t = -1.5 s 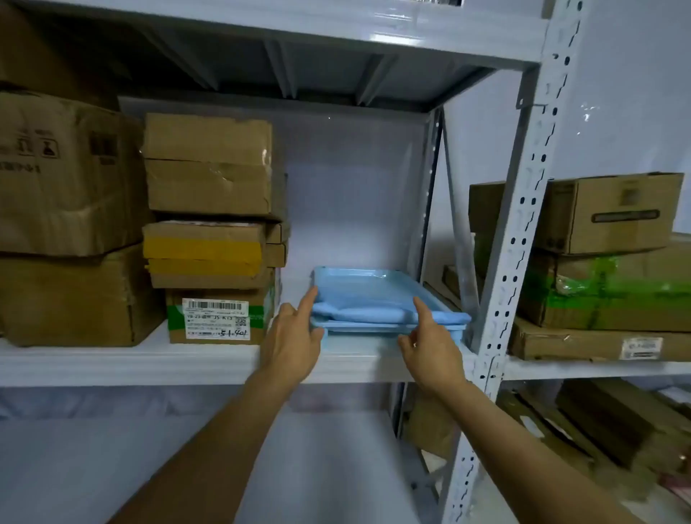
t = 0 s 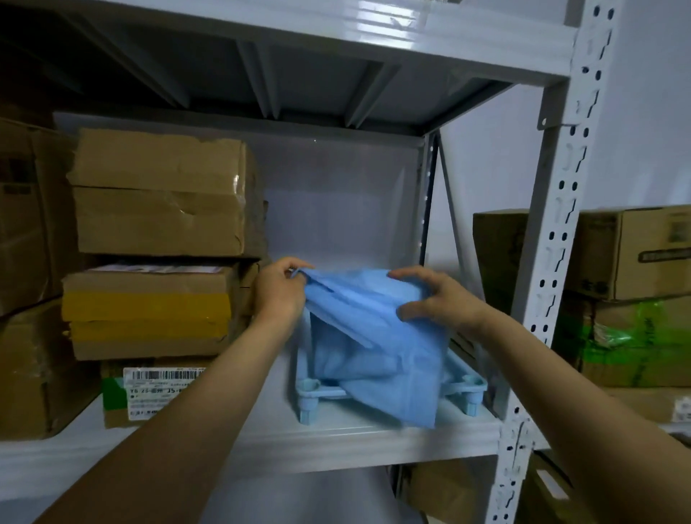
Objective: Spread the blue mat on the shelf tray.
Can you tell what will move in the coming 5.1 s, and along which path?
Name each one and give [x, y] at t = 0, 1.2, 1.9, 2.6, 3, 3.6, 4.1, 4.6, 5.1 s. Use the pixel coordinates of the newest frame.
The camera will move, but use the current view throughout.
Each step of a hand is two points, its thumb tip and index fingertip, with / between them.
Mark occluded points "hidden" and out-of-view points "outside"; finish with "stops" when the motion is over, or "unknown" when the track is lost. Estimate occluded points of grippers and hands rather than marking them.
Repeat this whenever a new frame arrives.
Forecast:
blue and white mat: [376, 340] [427, 370] [407, 364] [367, 334] [356, 336] [350, 331] [342, 339] [367, 341] [370, 337]
left hand: [300, 275]/[312, 267] [332, 279]/[340, 285] [296, 206]/[297, 205] [325, 262]/[317, 230] [326, 300]/[320, 290] [318, 289]/[317, 280] [318, 309]/[302, 304] [350, 339]/[332, 338] [280, 405]/[317, 360]
right hand: [394, 309]/[387, 273] [446, 227]/[438, 222] [455, 238]/[461, 237] [411, 252]/[412, 250] [382, 285]/[388, 286] [375, 301]/[382, 301] [375, 304]/[380, 305] [392, 337]/[395, 333] [472, 359]/[427, 345]

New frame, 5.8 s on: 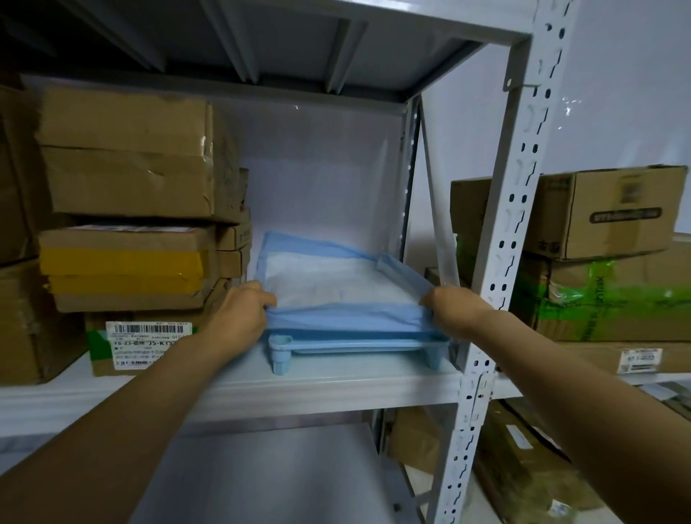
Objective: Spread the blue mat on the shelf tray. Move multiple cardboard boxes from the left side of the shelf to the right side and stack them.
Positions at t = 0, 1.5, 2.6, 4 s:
blue and white mat: [343, 286] [340, 318] [332, 330] [349, 327]
left hand: [254, 301]/[272, 309] [299, 269]/[295, 271] [309, 288]/[293, 263] [275, 231]/[284, 229]
right hand: [431, 313]/[423, 315] [367, 271]/[362, 271] [363, 283]/[367, 276] [311, 242]/[319, 232]

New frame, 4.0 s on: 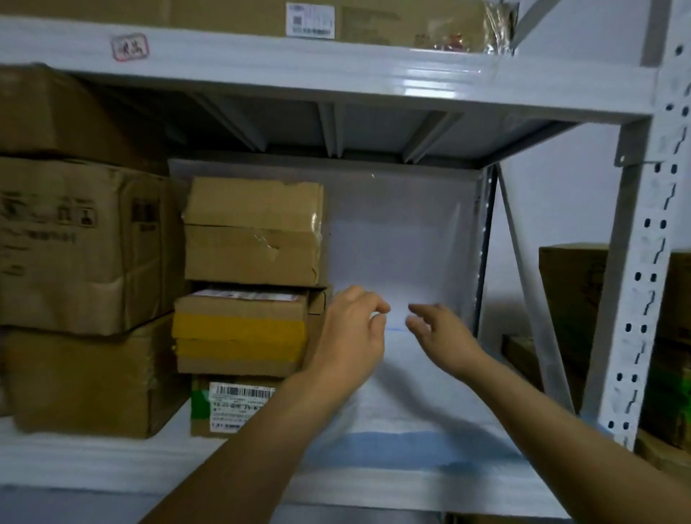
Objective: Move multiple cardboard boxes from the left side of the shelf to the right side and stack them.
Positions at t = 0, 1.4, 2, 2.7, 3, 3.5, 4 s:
cardboard box with white shipping label: [255, 232] [425, 250] [432, 298] [425, 330] [426, 332] [422, 320] [422, 320]
cardboard box with yellow tape: [242, 331] [242, 331] [242, 331] [242, 331] [242, 331] [242, 331] [265, 324]
left hand: [379, 305]/[386, 302] [361, 197]/[369, 202] [398, 277]/[404, 265] [390, 326]/[394, 319] [388, 327]/[390, 332] [416, 264]/[414, 254] [190, 290]/[186, 309]
right hand: [405, 313]/[409, 301] [495, 186]/[478, 215] [474, 259]/[468, 279] [460, 300]/[458, 310] [461, 303]/[460, 315] [412, 288]/[410, 294] [302, 284]/[301, 310]

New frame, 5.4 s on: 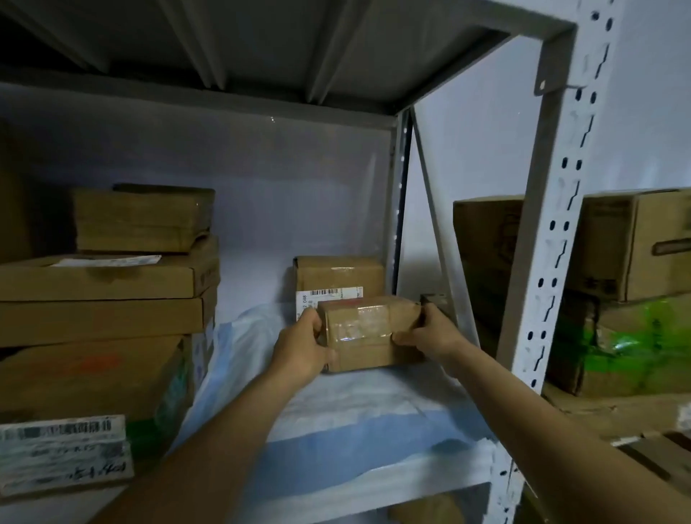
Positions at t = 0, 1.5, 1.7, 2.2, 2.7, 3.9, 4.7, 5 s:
cardboard box with yellow tape: [370, 333] [355, 328] stops
pair of flat cardboard boxes: [108, 297] [130, 297] [132, 296] [156, 308] [186, 313] [369, 261] [382, 211] [388, 209]
small taped cardboard box: [142, 218] [142, 218] [146, 220] [159, 221] [150, 231] [274, 318] [281, 234] [343, 262]
left hand: [333, 357]/[322, 339] [28, 252]/[5, 272] [28, 248]/outside [33, 233]/[74, 271] outside/[41, 254] [279, 264]/[251, 241] [282, 222]/[237, 235] [361, 229]/[303, 251]
right hand: [392, 339]/[406, 316] [170, 250]/[182, 296] [169, 260]/[178, 290] [225, 264]/[230, 292] [254, 261]/[257, 294] [443, 244]/[419, 259] [447, 228]/[418, 243] [455, 219]/[428, 233]

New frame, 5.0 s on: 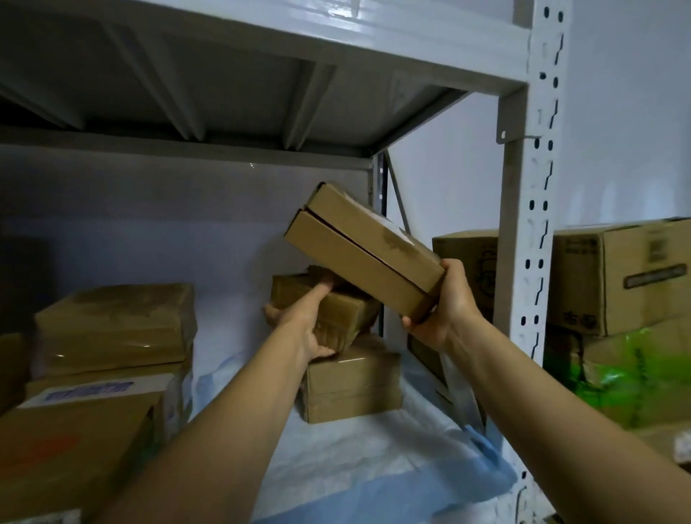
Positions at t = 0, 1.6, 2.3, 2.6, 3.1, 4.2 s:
pair of flat cardboard boxes: [367, 251] [351, 262] [367, 399] [354, 417] [354, 423] [343, 418]
small taped cardboard box: [324, 308] [321, 282] stops
left hand: [340, 272]/[283, 296] [244, 285]/[255, 298] [305, 336]/[257, 368] [306, 396]/[261, 391] [300, 420]/[291, 415] [297, 452]/[280, 386]
right hand: [433, 259]/[408, 273] [417, 265]/[399, 282] [440, 337]/[437, 377] [420, 353]/[419, 379] [398, 416]/[414, 362] [406, 428]/[407, 380]

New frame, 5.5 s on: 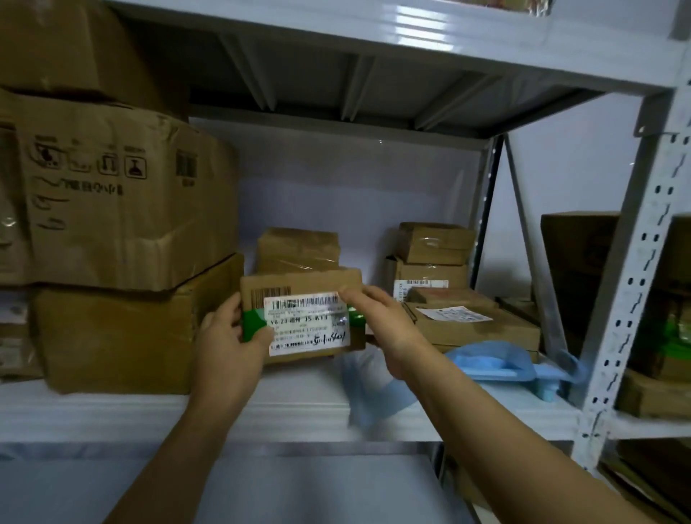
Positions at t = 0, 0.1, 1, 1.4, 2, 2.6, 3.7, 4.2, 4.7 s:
labelled cardboard box with green tape: [304, 316] [322, 286] [450, 274] [461, 258] stops
stained cardboard box with clear tape: [298, 251] [298, 251] [298, 251] [298, 251] [296, 259] [319, 215] [475, 287] [479, 292] [479, 292]
cardboard box with purple-printed tape: [298, 295] [298, 295] [298, 295] [298, 295] [296, 321] [313, 320] [416, 197] [466, 198] [471, 230]
left hand: [270, 331]/[251, 292] [283, 303]/[261, 265] [429, 266]/[436, 263] [318, 257]/[312, 246] [310, 326]/[297, 279] [311, 325]/[301, 295] [414, 242]/[385, 172] [448, 232]/[450, 164] [450, 227]/[446, 184]
right hand: [341, 293]/[340, 297] [357, 268]/[361, 255] [479, 247]/[474, 262] [412, 220]/[414, 214] [307, 256]/[323, 224] [345, 228]/[360, 181] [512, 333]/[522, 244] [522, 187]/[506, 186] [498, 237]/[506, 228]

